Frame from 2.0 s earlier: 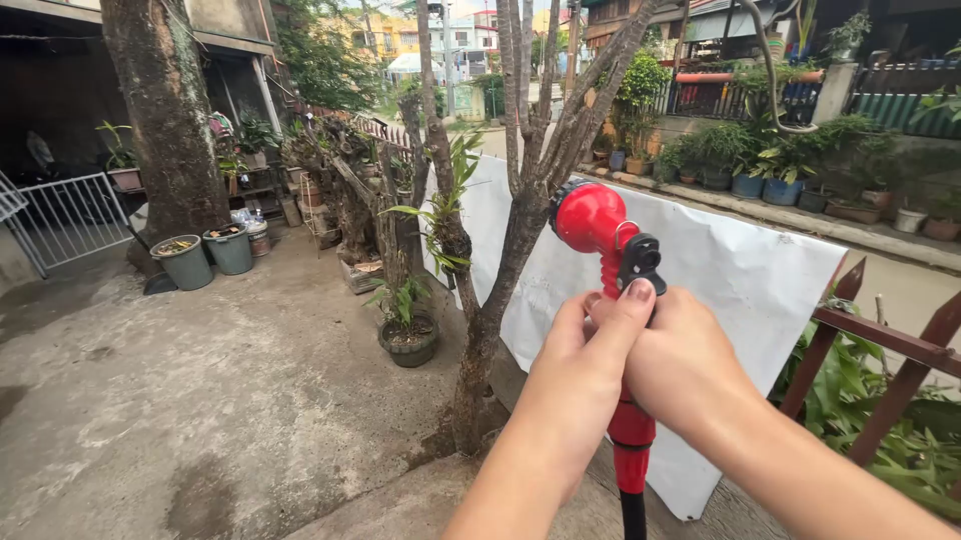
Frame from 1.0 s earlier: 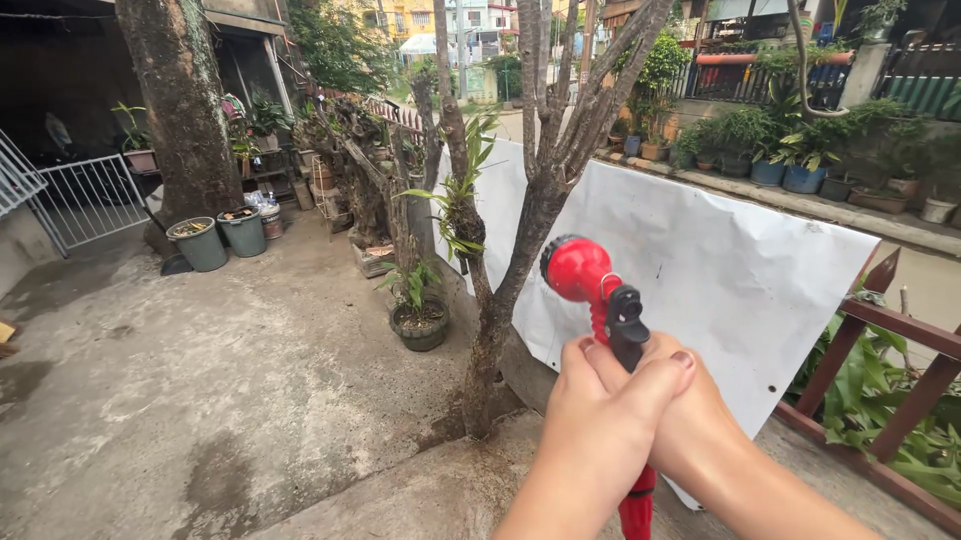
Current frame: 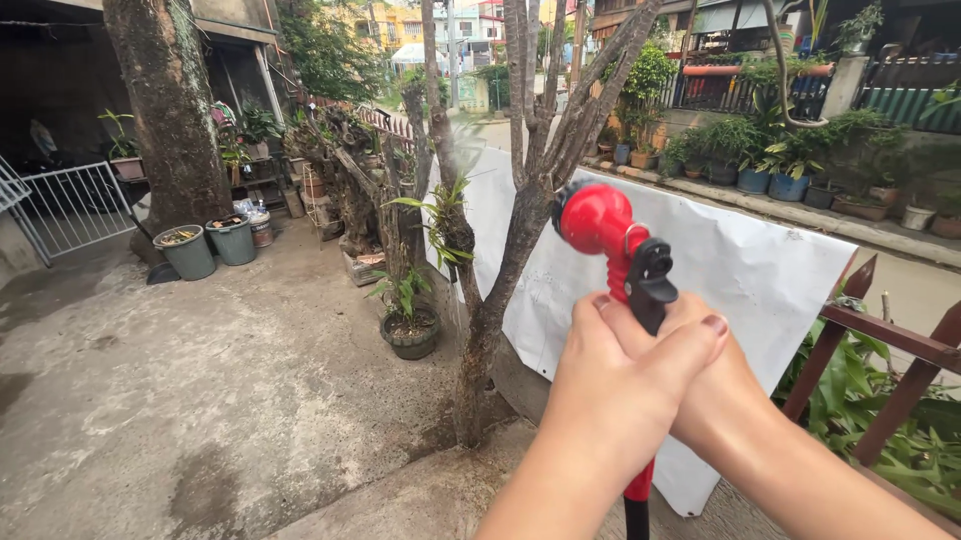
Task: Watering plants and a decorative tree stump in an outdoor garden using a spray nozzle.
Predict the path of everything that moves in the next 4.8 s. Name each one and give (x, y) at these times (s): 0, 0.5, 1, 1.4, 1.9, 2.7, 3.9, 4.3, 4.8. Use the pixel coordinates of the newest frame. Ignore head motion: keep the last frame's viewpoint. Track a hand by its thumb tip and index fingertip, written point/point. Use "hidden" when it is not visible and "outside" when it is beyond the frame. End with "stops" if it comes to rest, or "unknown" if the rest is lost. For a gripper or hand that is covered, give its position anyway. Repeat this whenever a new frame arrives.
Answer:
red spray nozzle with black hose: (631, 270) (701, 263) (706, 280) (700, 307) (581, 299) (416, 308) (396, 321) (398, 323) (406, 314)
left hand: (714, 325)/(639, 309) (797, 331)/(705, 322) (808, 354)/(724, 333) (793, 388)/(695, 361) (644, 345)/(583, 344) (432, 336)/(423, 344) (411, 334)/(419, 345) (411, 335)/(416, 349) (419, 329)/(425, 339)
right hand: (591, 303)/(618, 350) (644, 321)/(654, 321) (652, 353)/(654, 321) (660, 383)/(656, 355) (559, 375)/(564, 351) (407, 369)/(421, 352) (384, 340)/(404, 366) (386, 345)/(407, 370) (393, 336)/(412, 360)

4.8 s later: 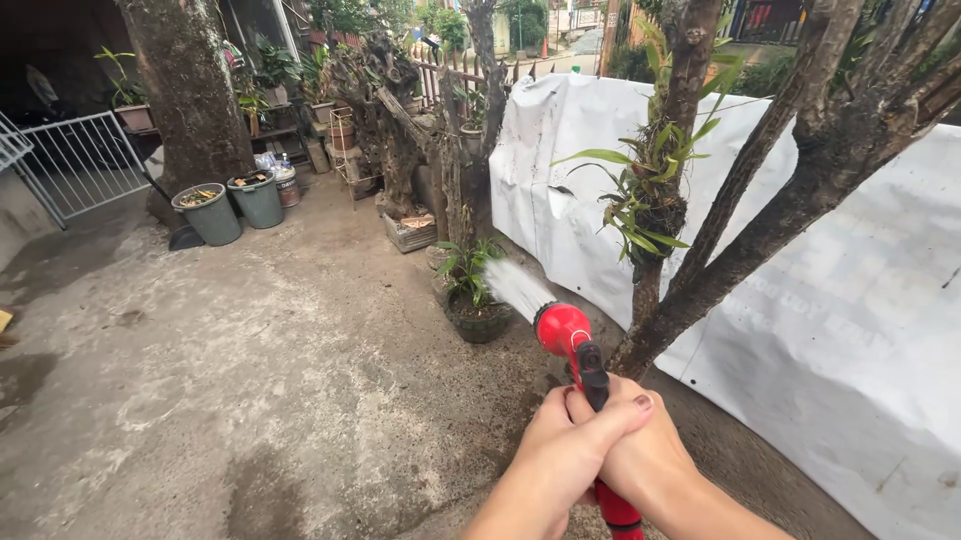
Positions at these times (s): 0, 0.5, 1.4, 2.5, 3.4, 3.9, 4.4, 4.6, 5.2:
red spray nozzle with black hose: (583, 360) (575, 373) (505, 345) (455, 295) (476, 182) (385, 172) (371, 175) (389, 175) (451, 216)
left hand: (638, 402)/(609, 397) (628, 414)/(601, 407) (527, 379)/(524, 374) (479, 319)/(481, 318) (485, 211)/(485, 205) (401, 202)/(397, 196) (381, 189)/(393, 192) (403, 186)/(407, 187) (460, 233)/(452, 225)
right hand: (565, 393)/(586, 426) (551, 403)/(578, 438) (485, 368)/(502, 390) (441, 318)/(459, 342) (493, 196)/(511, 225) (370, 188)/(391, 206) (352, 187)/(379, 212) (373, 195)/(396, 215) (433, 234)/(453, 255)

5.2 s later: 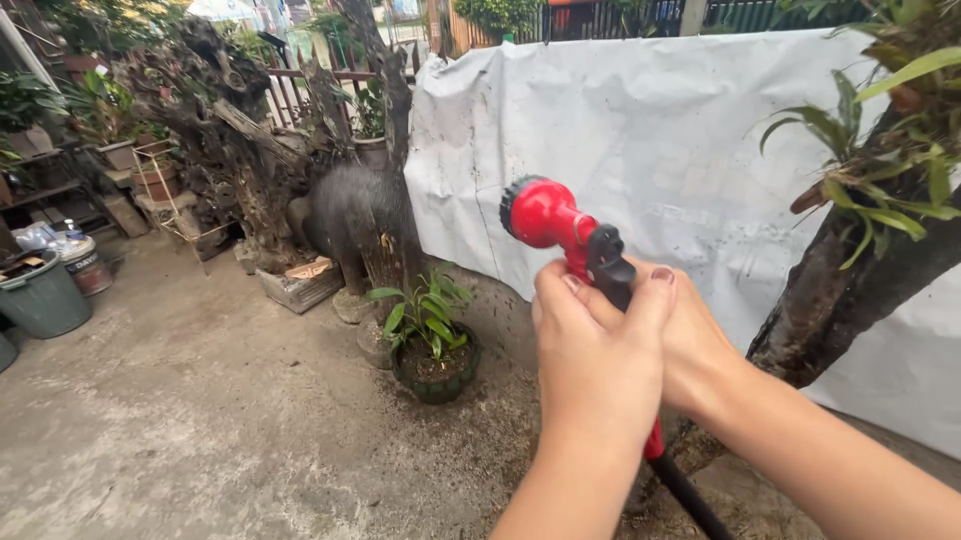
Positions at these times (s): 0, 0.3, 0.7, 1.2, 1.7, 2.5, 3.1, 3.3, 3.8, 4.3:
red spray nozzle with black hose: (590, 255) (622, 246) (679, 240) (770, 227) (894, 279) (936, 231) (918, 181) (910, 184) (924, 202) outside
left hand: (663, 280)/(580, 267) (687, 265)/(618, 256) (764, 251)/(682, 244) (871, 238)/(760, 229) outside/(882, 281) outside/(929, 234) outside/(882, 182) outside/(885, 197) outside/(893, 210) outside/(933, 138)
right hand: (571, 289)/(588, 309) (604, 285)/(623, 296) (661, 275)/(668, 296) (756, 272)/(735, 277) (891, 345)/(852, 330) (905, 288)/(869, 288) (901, 250)/(851, 251) (870, 259)/(848, 272) (895, 275)/(866, 284) (938, 199)/(895, 234)

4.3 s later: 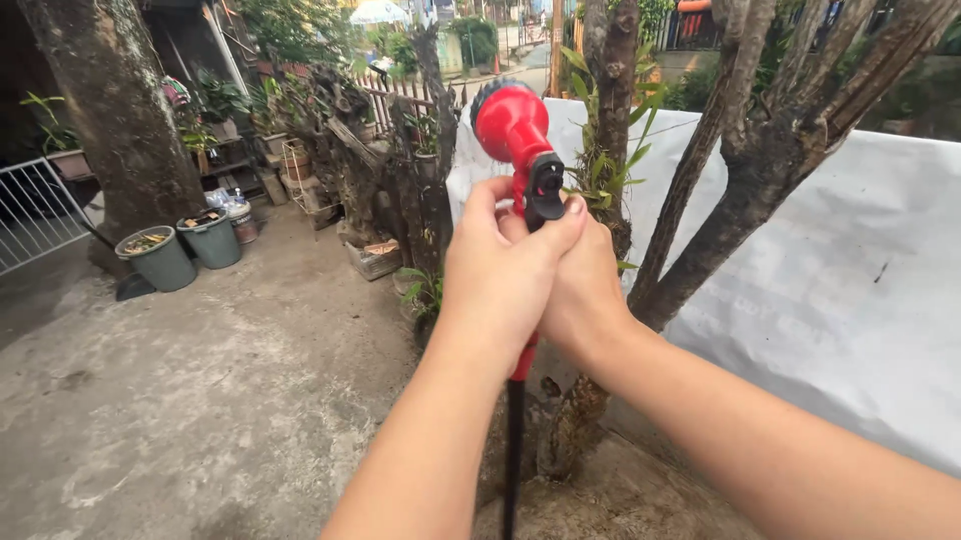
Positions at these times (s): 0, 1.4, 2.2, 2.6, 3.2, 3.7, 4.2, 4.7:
red spray nozzle with black hose: (533, 177) (544, 135) (578, 195) (588, 160) (579, 154) (585, 150) (583, 127) (563, 91)
left hand: (581, 208)/(526, 187) (593, 153)/(546, 145) (629, 215)/(581, 206) (640, 184)/(581, 174) (630, 175)/(570, 166) (635, 172)/(576, 161) (631, 156)/(568, 141) (619, 111)/(557, 108)
right hand: (502, 221)/(513, 241) (515, 179)/(532, 206) (553, 236)/(571, 250) (559, 203)/(573, 222) (552, 198)/(564, 218) (553, 185)/(570, 192) (548, 176)/(563, 193) (530, 137)/(543, 153)

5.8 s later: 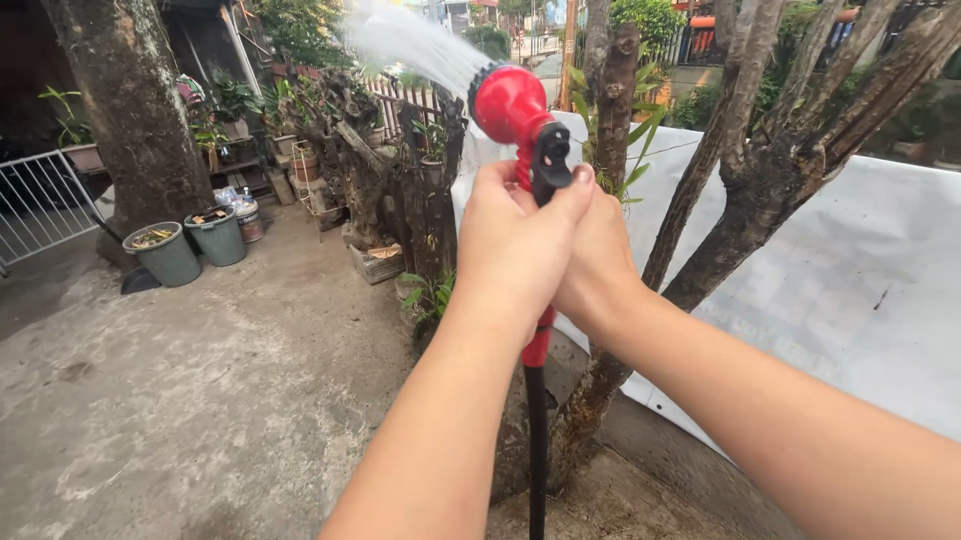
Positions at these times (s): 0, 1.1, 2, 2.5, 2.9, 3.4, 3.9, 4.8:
red spray nozzle with black hose: (539, 150) (524, 191) (556, 220) (570, 214) (550, 196) (477, 163) (430, 197) (433, 208)
left hand: (595, 171)/(535, 168) (570, 211)/(524, 213) (603, 242)/(552, 234) (622, 239)/(570, 227) (595, 216)/(545, 209) (510, 178)/(482, 176) (458, 205)/(436, 212) (450, 218)/(439, 216)
right hand: (514, 192)/(532, 209) (499, 235)/(516, 252) (530, 266)/(535, 278) (545, 255)/(552, 264) (523, 243)/(540, 255) (455, 211)/(467, 213) (412, 231)/(431, 240) (418, 233)/(435, 243)

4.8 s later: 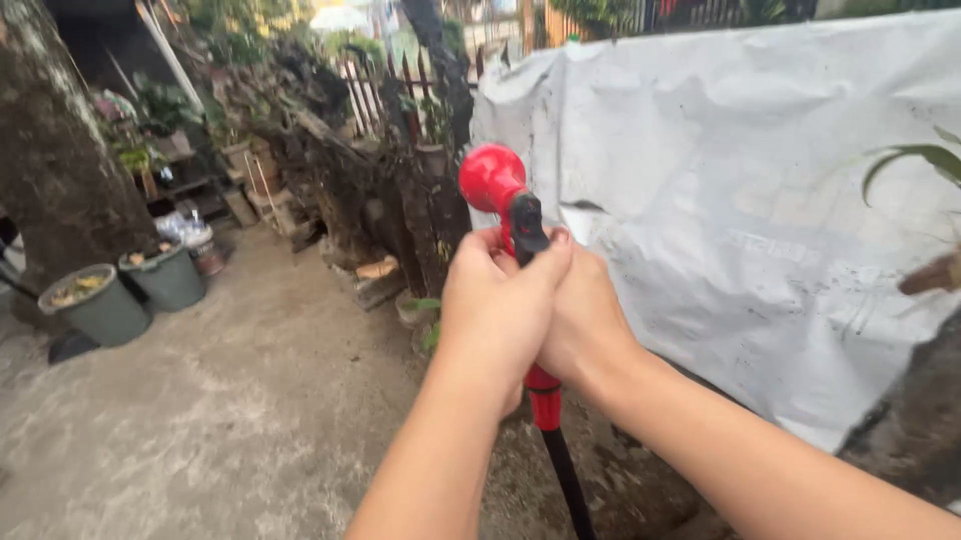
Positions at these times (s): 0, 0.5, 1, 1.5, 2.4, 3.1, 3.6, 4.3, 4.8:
red spray nozzle with black hose: (518, 219) (443, 186) (369, 132) (364, 183) (337, 149) (389, 216) (379, 197) (334, 168) (328, 158)
left hand: (568, 235)/(526, 231) (478, 202)/(453, 207) (405, 152)/(375, 156) (394, 198)/(368, 201) (371, 162)/(342, 172) (416, 227)/(402, 232) (408, 211)/(385, 217) (362, 174)/(344, 187) (354, 161)/(344, 175)
right hand: (495, 263)/(517, 274) (431, 246)/(459, 248) (347, 181)/(378, 205) (348, 227)/(382, 240) (324, 197)/(359, 210) (375, 259)/(407, 261) (370, 249)/(399, 248) (326, 217)/(354, 214) (325, 207)/(347, 204)

